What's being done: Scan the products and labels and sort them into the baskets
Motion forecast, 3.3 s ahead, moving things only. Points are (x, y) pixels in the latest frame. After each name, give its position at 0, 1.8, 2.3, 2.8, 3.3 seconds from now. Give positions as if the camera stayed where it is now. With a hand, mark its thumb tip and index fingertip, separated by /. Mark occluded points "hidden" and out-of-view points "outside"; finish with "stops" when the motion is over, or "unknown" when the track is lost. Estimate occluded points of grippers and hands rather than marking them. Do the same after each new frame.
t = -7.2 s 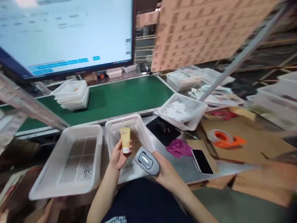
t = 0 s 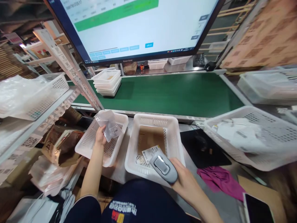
gray barcode scanner: (163, 167) hidden hidden hidden (170, 166)
clear plastic product pouch: hidden (158, 149) (158, 149) (158, 149) (147, 141)

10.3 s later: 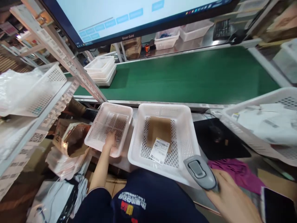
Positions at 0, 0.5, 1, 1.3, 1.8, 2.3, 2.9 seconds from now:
gray barcode scanner: hidden (162, 159) (172, 168) (176, 171) (156, 153) (165, 157) (179, 158)
small product box: hidden (123, 129) (148, 140) hidden hidden hidden hidden
small product box: hidden hidden hidden hidden (131, 125) (148, 138) hidden
left hand: (116, 137)/(117, 131) (123, 129)/(123, 124) (134, 128)/(133, 121) (119, 139)/(117, 136) (127, 123)/(129, 120) (148, 131)/(152, 132) (147, 123)/(150, 117)

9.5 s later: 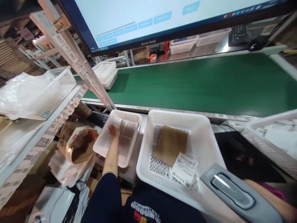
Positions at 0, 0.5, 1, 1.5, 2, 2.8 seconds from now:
gray barcode scanner: (192, 172) (192, 181) (174, 192) (175, 202) (173, 206) (194, 221)
flat white product box: (123, 125) (129, 124) (156, 138) (162, 144) (155, 142) (145, 137)

